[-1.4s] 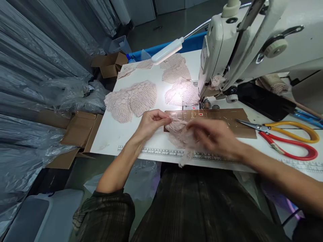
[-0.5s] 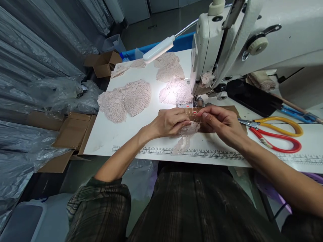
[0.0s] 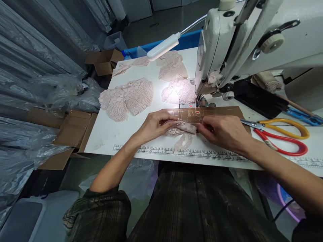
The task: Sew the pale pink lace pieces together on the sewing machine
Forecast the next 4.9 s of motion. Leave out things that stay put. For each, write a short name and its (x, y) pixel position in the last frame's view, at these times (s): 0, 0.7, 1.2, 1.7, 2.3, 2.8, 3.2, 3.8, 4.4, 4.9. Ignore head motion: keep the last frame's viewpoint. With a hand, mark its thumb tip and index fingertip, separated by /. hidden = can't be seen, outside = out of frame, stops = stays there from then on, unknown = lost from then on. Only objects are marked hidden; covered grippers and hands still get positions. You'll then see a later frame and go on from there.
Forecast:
pale pink lace piece: (183, 132) (180, 118) (183, 114) (176, 117) (172, 118) (174, 124) (176, 124) (180, 124) (178, 126) (178, 127)
left hand: (177, 123)/(179, 122) (166, 119)/(167, 120) (178, 121)/(178, 115) (173, 111)/(172, 109) (164, 109)/(160, 115) (173, 115)/(172, 116) (171, 114)/(174, 116) (177, 113)/(175, 112) (170, 113)/(169, 116) (177, 114)/(175, 114)
right hand: (198, 126)/(209, 132) (206, 120)/(228, 127) (219, 122)/(219, 116) (181, 110)/(175, 105) (185, 116)/(189, 120) (174, 123)/(171, 118) (174, 125)/(181, 123) (173, 120)/(180, 121) (172, 123)/(182, 124) (172, 121)/(176, 122)

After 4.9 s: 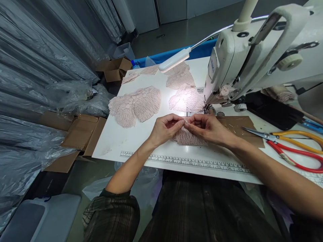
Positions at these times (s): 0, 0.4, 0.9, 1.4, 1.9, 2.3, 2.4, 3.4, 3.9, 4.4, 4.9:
pale pink lace piece: (188, 136) (183, 136) (185, 133) (189, 136) (193, 134) (192, 134) (191, 135) (194, 136) (176, 111) (199, 147) (191, 128)
left hand: (186, 123)/(184, 123) (184, 121)/(181, 123) (186, 121)/(180, 116) (187, 126)/(180, 116) (184, 126)/(182, 115) (183, 124)/(182, 127) (181, 125)/(182, 128) (186, 126)/(178, 114) (170, 94)/(164, 93) (201, 135)/(200, 129) (194, 112)/(187, 105)
right hand: (182, 130)/(185, 131) (184, 129)/(188, 133) (184, 122)/(190, 129) (183, 131)/(187, 133) (196, 113)/(198, 120) (189, 121)/(189, 127) (188, 126)/(187, 130) (199, 115)/(200, 120) (272, 193)/(263, 189) (233, 138)/(218, 131) (219, 157)/(206, 147)

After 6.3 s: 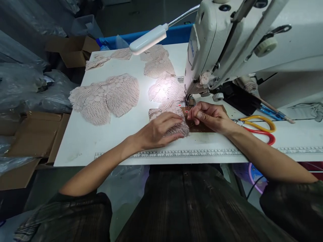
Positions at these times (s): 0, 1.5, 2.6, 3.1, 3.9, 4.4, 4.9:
pale pink lace piece: (174, 120) (177, 120) (174, 123) (178, 121) (180, 132) stops
left hand: (181, 136)/(184, 123) (180, 121)/(175, 112) (177, 125)/(170, 110) (178, 126)/(170, 109) (182, 129)/(171, 99) (181, 129)/(176, 110) (184, 130)/(179, 113)
right hand: (196, 115)/(194, 119) (184, 131)/(181, 112) (179, 126)/(178, 121) (192, 137)/(192, 137) (179, 124)/(180, 127) (183, 122)/(186, 116) (179, 128)/(180, 116)

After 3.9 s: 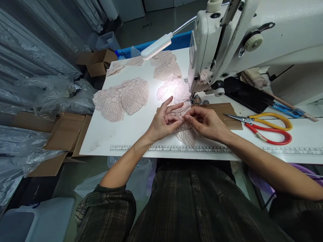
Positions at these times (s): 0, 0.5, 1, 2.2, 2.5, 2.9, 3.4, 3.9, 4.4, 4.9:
red and yellow scissors: (261, 125) (261, 125) (261, 125) (260, 123) (259, 124) (245, 130) (219, 133) (221, 132) (240, 120) (241, 125)
left hand: (186, 123)/(176, 97) (185, 124)/(181, 106) (188, 124)/(184, 109) (190, 129)/(186, 131) (191, 133)/(185, 134) (191, 127)/(183, 131) (187, 126)/(182, 129) (188, 126)/(183, 130) (188, 126)/(187, 128) (189, 123)/(186, 126)
right hand: (182, 118)/(185, 122) (186, 116)/(190, 112) (183, 122)/(184, 112) (260, 131)/(256, 120) (270, 132)/(261, 120) (243, 137)/(234, 112) (206, 140)/(208, 128) (207, 135)/(215, 131) (228, 123)/(226, 110) (221, 131)/(213, 119)

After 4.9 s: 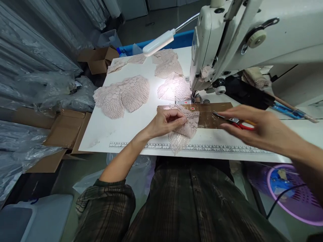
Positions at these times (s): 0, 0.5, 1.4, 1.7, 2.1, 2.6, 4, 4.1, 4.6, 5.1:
pale pink lace piece: (183, 126) (181, 129) (179, 124) (178, 120) (180, 120) (178, 119) (181, 118) (181, 117) (182, 119) (180, 121)
red and yellow scissors: (241, 124) (258, 121) stops
pale pink lace piece: (174, 89) (174, 89) (175, 82) (179, 77) (181, 77) stops
left hand: (189, 121)/(186, 125) (178, 147)/(181, 144) (183, 97)/(181, 97) (186, 89)/(188, 90) (184, 140)/(181, 136) (177, 131)/(179, 134) (180, 133)/(185, 132) (180, 132)/(184, 132) (187, 128)/(188, 120) (180, 109)/(178, 104)
right hand: (221, 130)/(213, 117) (196, 153)/(188, 146) (196, 121)/(187, 117) (196, 117)/(186, 114) (196, 115)/(185, 113) (199, 116)/(189, 113) (201, 118)/(189, 112) (201, 119)/(189, 115) (200, 123)/(189, 120) (199, 123)/(188, 121)

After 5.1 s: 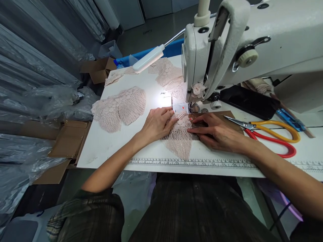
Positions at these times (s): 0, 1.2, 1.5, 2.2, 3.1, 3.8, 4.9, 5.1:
left hand: (177, 121)/(175, 115) (184, 117)/(181, 105) (183, 117)/(180, 105) (184, 115)/(181, 106) (183, 118)/(184, 121) (186, 125)/(188, 115) (184, 124)/(190, 112) (185, 125)/(191, 112)
right hand: (198, 136)/(187, 134) (183, 117)/(186, 115) (183, 116)/(186, 110) (183, 113)/(187, 110) (196, 138)/(185, 134) (201, 124)/(192, 122) (199, 129)/(188, 125) (199, 129)/(188, 125)

